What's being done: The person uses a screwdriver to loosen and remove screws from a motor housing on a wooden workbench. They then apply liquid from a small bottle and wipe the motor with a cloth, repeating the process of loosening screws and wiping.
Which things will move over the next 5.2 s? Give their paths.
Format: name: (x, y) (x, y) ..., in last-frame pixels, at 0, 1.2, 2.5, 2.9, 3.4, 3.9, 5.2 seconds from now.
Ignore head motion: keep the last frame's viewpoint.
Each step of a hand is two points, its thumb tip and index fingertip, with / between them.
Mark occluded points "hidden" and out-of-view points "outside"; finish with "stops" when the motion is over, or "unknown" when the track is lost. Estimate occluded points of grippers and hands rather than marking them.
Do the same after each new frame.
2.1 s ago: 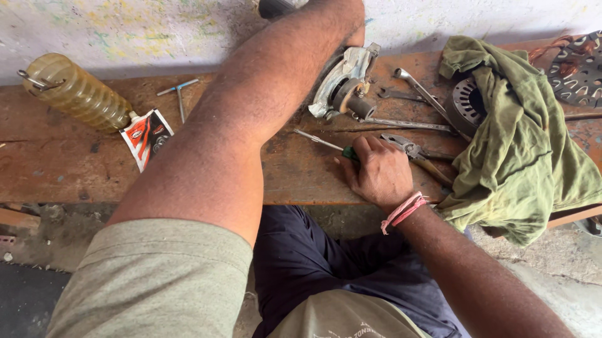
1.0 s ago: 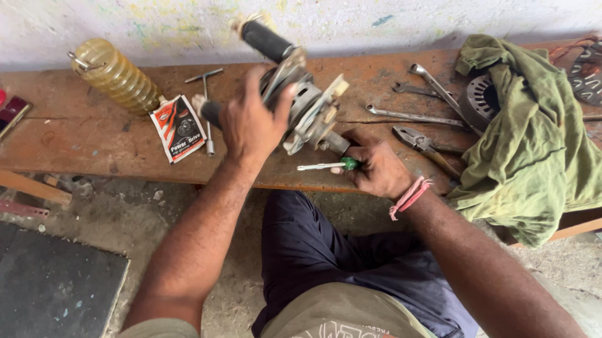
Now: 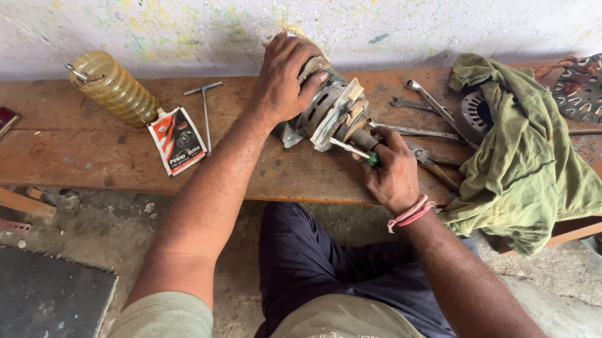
green screwdriver handle: (373, 159) (351, 107) (357, 88) (358, 87) (363, 88) (431, 125) (371, 101)
metal screwdriver shaft: (349, 148) (327, 83) (332, 75) (333, 76) (334, 78) (408, 108) (404, 140)
left hand: (323, 74)/(319, 51) (316, 73)/(315, 48) (318, 68)/(322, 49) (318, 68)/(321, 50) (317, 70)/(321, 47) (301, 58)/(308, 39) (341, 128)/(328, 87)
right hand: (358, 156)/(367, 145) (354, 119)/(353, 99) (359, 93)/(383, 92) (348, 96)/(386, 108) (364, 103)/(374, 102) (434, 130)/(437, 116) (389, 141)/(391, 149)

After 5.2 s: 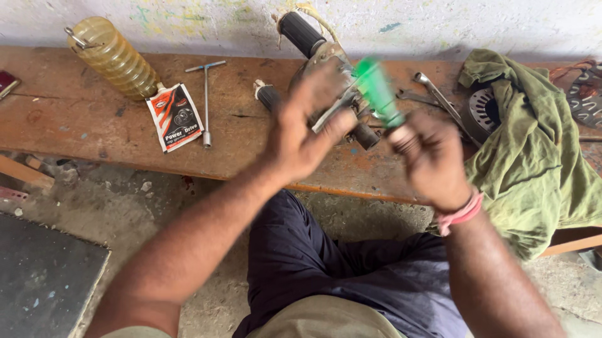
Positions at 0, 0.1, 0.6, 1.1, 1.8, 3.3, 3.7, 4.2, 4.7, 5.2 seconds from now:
metal electric motor: (325, 75) (325, 75) (325, 75) (325, 75) (325, 75) (325, 75) (325, 75) (340, 99) stops
green screwdriver handle: (376, 91) (350, 114) (191, 68) (285, 115) (317, 126) (325, 142) (343, 157) (526, 81) (506, 80) (499, 89)
metal screwdriver shaft: (406, 134) (377, 150) (361, 143) (424, 121) (429, 120) (403, 141) (411, 112) (423, 73) (408, 83) (404, 91)
left hand: (342, 116)/(332, 72) (352, 135)/(352, 104) (203, 65)/(220, 62) (295, 126)/(295, 106) (326, 127)/(330, 124) (351, 148)/(344, 136) (372, 154)/(361, 140) (352, 62)/(347, 35) (346, 70)/(345, 46) (348, 69)/(348, 42)
right hand: (391, 133)/(393, 143) (367, 154)/(376, 162) (371, 161)/(366, 160) (414, 146)/(411, 124) (415, 122)/(426, 115) (379, 129)/(374, 139) (382, 151)/(393, 128) (406, 73)/(408, 67) (384, 81)/(388, 85) (379, 85)/(387, 89)

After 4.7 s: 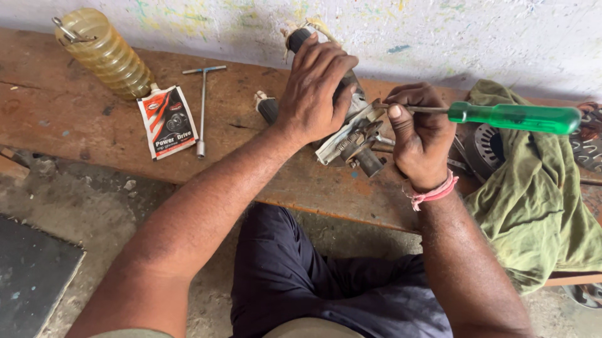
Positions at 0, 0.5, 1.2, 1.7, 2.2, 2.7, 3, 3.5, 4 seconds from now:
metal electric motor: (346, 117) (346, 122) (346, 122) (348, 119) (346, 119) (342, 117) (336, 111) (328, 107) (330, 105)
green screwdriver handle: (515, 117) (507, 126) (495, 119) (520, 118) (496, 136) (524, 145) (454, 199) (434, 186) (418, 196)
metal screwdriver shaft: (414, 109) (410, 116) (406, 118) (422, 109) (407, 121) (441, 117) (400, 139) (388, 134) (381, 139)
left hand: (351, 88)/(352, 63) (352, 87)/(355, 60) (352, 86)/(356, 60) (353, 86)/(357, 60) (352, 85)/(356, 59) (347, 80)/(350, 57) (335, 74)/(340, 54) (325, 70)/(334, 49) (327, 72)/(334, 50)
right hand: (390, 105)/(393, 108) (385, 108)/(392, 113) (374, 112)/(381, 116) (393, 102)/(400, 107) (375, 114)/(382, 115) (411, 104)/(414, 108) (386, 129)/(393, 133) (370, 119)/(377, 120) (370, 118)/(374, 126)

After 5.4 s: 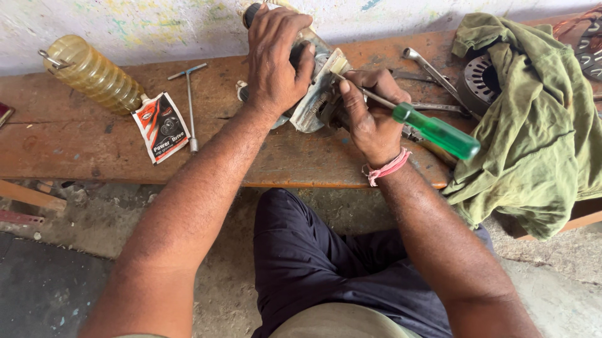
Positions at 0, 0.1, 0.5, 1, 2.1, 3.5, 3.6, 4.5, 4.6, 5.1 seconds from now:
metal electric motor: (315, 79) (316, 80) (320, 86) (325, 86) (327, 85) (324, 78) stops
green screwdriver handle: (436, 131) (441, 142) (505, 60) outside (530, 34) (425, 80) (424, 80) (423, 81) stops
metal screwdriver shaft: (367, 93) (386, 98) (401, 52) (398, 41) (438, 24) (379, 57) stops
left hand: (307, 46)/(307, 21) (308, 45)/(308, 20) (312, 48)/(313, 21) (321, 54)/(319, 24) (328, 50)/(325, 25) (345, 108)/(322, 50) (348, 101)/(319, 51) (350, 105)/(322, 50) stops
right hand: (346, 81)/(352, 86) (364, 75)/(371, 88) (366, 53)/(370, 55) (358, 58)/(368, 59) (413, 8)/(418, 23) (357, 48)/(342, 50) stops

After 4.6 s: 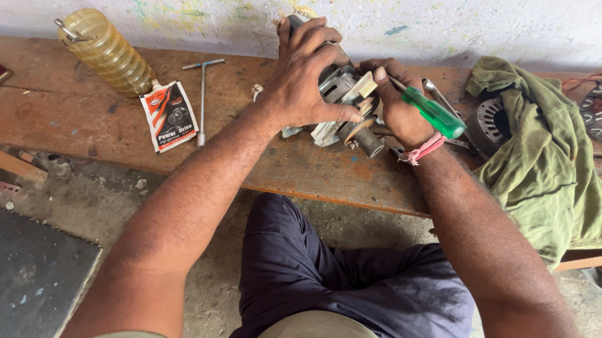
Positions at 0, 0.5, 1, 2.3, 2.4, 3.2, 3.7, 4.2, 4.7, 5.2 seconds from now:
metal electric motor: (340, 92) (341, 92) (340, 97) (339, 100) (332, 102) (314, 106) (305, 105) (289, 100) (300, 104) (345, 91)
green screwdriver handle: (434, 112) (431, 114) (497, 116) (473, 100) (440, 86) (426, 79) (419, 83) (402, 90) (412, 80) (460, 98)
metal screwdriver shaft: (395, 83) (393, 83) (447, 74) (405, 82) (402, 82) (384, 98) (373, 101) (370, 103) (367, 106) (410, 89)
left hand: (356, 123)/(341, 67) (361, 124)/(342, 65) (351, 88)/(344, 68) (347, 59)/(352, 22) (346, 59)/(339, 41) (311, 68)/(304, 60) (318, 78)/(266, 81) (283, 54)/(248, 73) (276, 66)/(267, 79) (308, 76)/(307, 80)
right hand: (375, 70)/(361, 68) (374, 71)/(361, 69) (440, 49)/(403, 49) (416, 51)/(404, 59) (393, 72)/(384, 80) (363, 94)/(353, 116) (356, 92)/(343, 112) (345, 106)/(332, 123) (344, 115)/(336, 126) (376, 83)/(388, 91)

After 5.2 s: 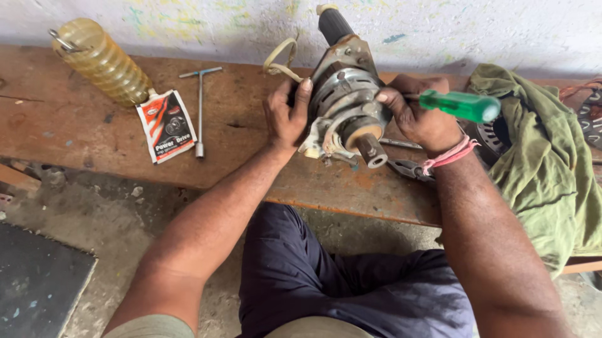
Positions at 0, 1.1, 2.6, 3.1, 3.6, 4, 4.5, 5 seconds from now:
green screwdriver handle: (459, 105) (520, 138) (470, 144) (499, 96) (405, 89) hidden hidden hidden
metal screwdriver shaft: (409, 97) (455, 106) (416, 107) (438, 97) (419, 121) (405, 139) stops
small yellow bottle with orange cap: hidden hidden hidden hidden outside outside outside (389, 66)
left hand: (307, 84)/(306, 88) (361, 116)/(348, 65) (342, 170)/(318, 120) (344, 170)/(318, 119) (344, 165)/(313, 113) (344, 167)/(314, 111) (351, 168)/(321, 112) (355, 166)/(325, 110)
right hand: (375, 91)/(387, 98) (448, 67)/(416, 95) (400, 91)/(397, 100) (425, 73)/(413, 107) (427, 110)/(436, 110) outside (593, 129)/outside (454, 67)/(422, 42)

